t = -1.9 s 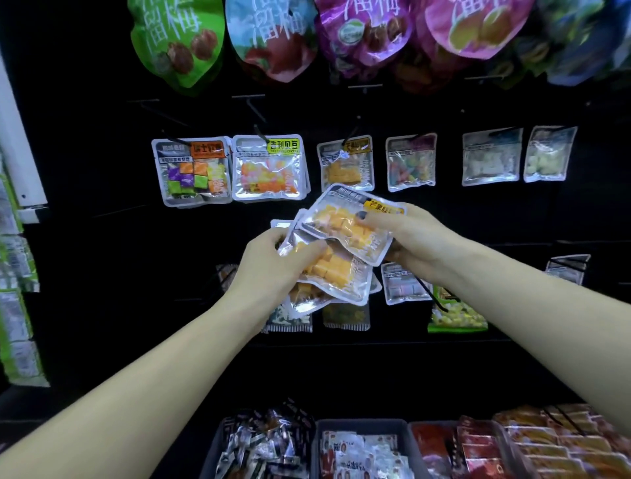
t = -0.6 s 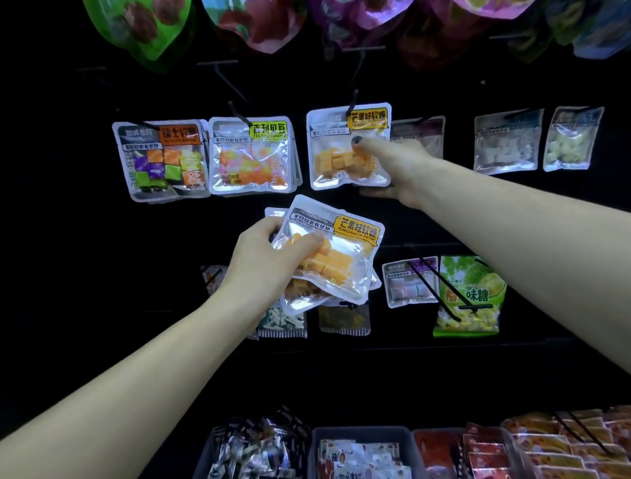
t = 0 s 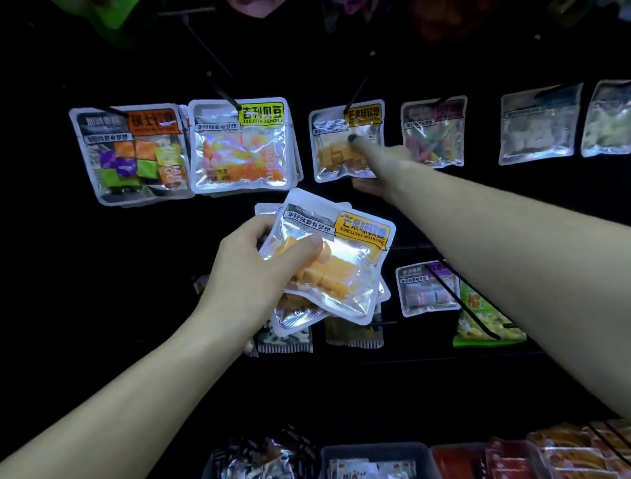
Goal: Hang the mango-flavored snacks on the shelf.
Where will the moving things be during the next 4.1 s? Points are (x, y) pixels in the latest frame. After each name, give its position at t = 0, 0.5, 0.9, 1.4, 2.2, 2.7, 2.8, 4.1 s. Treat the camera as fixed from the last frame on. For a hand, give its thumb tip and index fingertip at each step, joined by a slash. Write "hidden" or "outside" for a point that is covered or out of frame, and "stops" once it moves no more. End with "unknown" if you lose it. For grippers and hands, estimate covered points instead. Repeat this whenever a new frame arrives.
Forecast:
mango candy pouch: (347, 140) (364, 128) (364, 128) (364, 128) hidden hidden hidden hidden
mango candy pouch: (330, 257) (361, 246) (406, 225) (418, 215) (375, 105) (358, 130) (354, 133) (372, 125)
mango candy pouch: (300, 310) (326, 302) (361, 287) (370, 298) (331, 274) (323, 282) (324, 285) (385, 255)
left hand: (315, 241)/(310, 236) (347, 221)/(330, 219) (365, 203)/(356, 216) (350, 205)/(330, 244) (314, 210)/(305, 237) (313, 252)/(306, 247) (314, 253)/(307, 249) (342, 217)/(296, 180)
right hand: (350, 138)/(369, 155) (379, 187)/(378, 216) (419, 227)/(407, 212) (418, 203)/(414, 187) (379, 139)/(387, 89) (355, 149)/(375, 136) (351, 155)/(375, 144) (403, 250)/(397, 255)

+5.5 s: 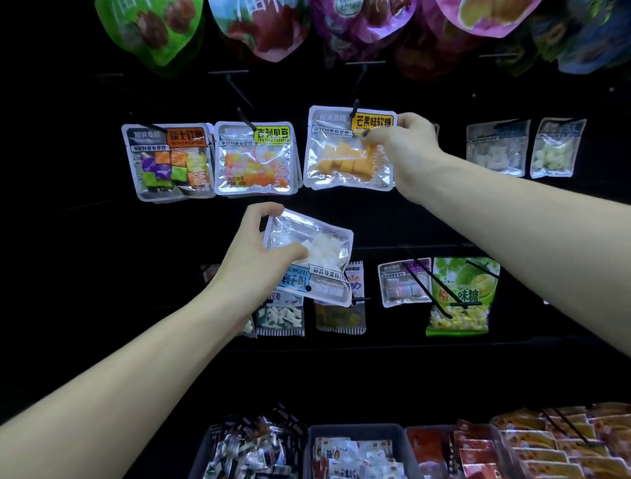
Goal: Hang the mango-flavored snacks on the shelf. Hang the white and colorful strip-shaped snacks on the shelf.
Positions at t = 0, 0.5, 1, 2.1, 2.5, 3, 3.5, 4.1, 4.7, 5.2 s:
mango candy pouch: (350, 148) (344, 153) (339, 156) stops
white coconut candy pouch: (310, 257) (327, 255) (344, 254) outside outside outside (608, 132) (524, 146) (506, 150) (530, 161)

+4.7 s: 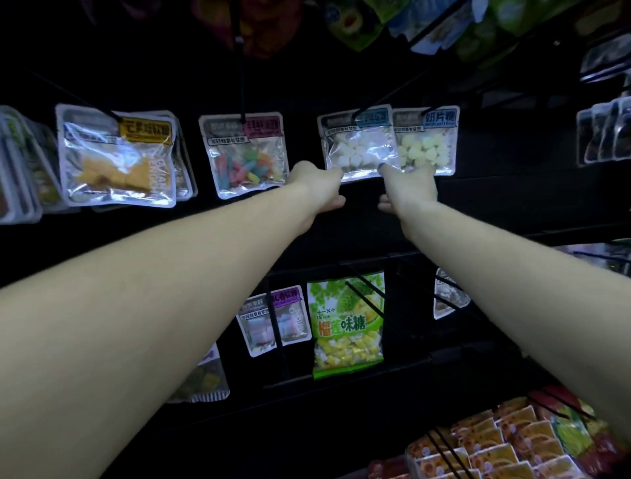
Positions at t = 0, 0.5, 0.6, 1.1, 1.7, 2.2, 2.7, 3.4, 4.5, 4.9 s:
left hand: (336, 169)/(325, 178) (282, 407)/(275, 395) outside outside outside outside outside outside outside outside
right hand: (383, 164)/(410, 169) (392, 367)/(399, 324) outside/(367, 466) outside outside outside outside outside outside outside

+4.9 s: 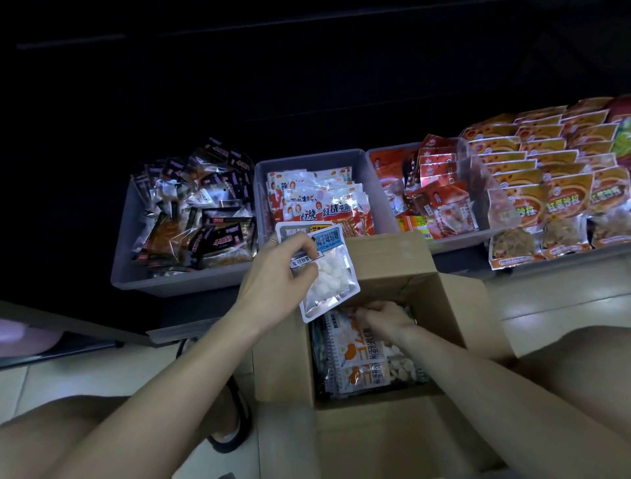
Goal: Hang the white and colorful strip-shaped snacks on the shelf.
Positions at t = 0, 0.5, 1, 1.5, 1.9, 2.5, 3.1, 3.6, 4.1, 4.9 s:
mango candy pouch: (296, 230) (302, 242) (366, 108) hidden hidden hidden hidden hidden hidden hidden
white coconut candy pouch: (324, 273) (331, 291) (423, 261) hidden hidden hidden hidden hidden hidden hidden
colorful gummy worm pouch: hidden (395, 337) (572, 220) hidden hidden hidden hidden hidden hidden hidden
left hand: (311, 266)/(314, 262) (316, 280)/(320, 276) (416, 164)/(370, 202) unknown
right hand: (354, 309)/(357, 315) (406, 343)/(404, 314) (593, 235)/(600, 162) unknown

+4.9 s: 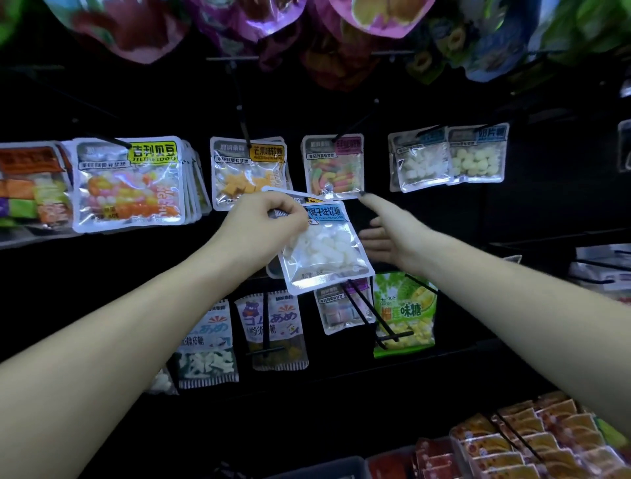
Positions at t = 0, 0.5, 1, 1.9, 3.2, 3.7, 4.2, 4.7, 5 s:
mango candy pouch: hidden (325, 241) (479, 192) (435, 229) (306, 221) (241, 162) (241, 157) (245, 166) (249, 172)
white coconut candy pouch: (323, 245) (391, 236) (553, 141) (467, 149) (422, 157) stops
left hand: (301, 218)/(305, 227) (362, 195)/(343, 172) (461, 165)/(455, 152) (430, 209)/(421, 200) (295, 195)/(283, 171) (223, 159)/(181, 115) (221, 160)/(184, 119) (223, 167)/(193, 128) (229, 185)/(213, 151)
right hand: (354, 197)/(363, 225) (411, 234)/(395, 235) (570, 150)/(549, 141) (476, 154)/(477, 154) (326, 235)/(333, 235) (266, 177)/(280, 170) (266, 177)/(280, 172) (268, 182)/(275, 178) (267, 185)/(279, 183)

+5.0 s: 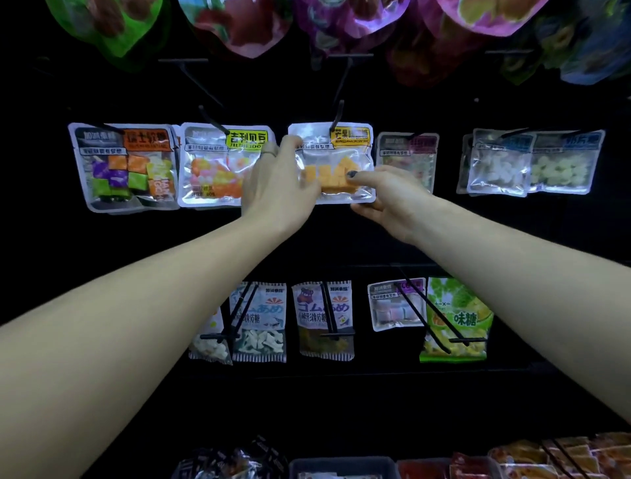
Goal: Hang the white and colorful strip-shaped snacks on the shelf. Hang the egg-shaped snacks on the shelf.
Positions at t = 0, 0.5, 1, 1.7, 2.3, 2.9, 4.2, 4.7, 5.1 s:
left hand: (312, 175)/(299, 142) (308, 204)/(300, 165) (317, 268)/(318, 218) outside outside outside outside outside outside
right hand: (344, 177)/(355, 177) (334, 178)/(346, 182) (356, 239)/(362, 245) outside outside outside outside outside outside

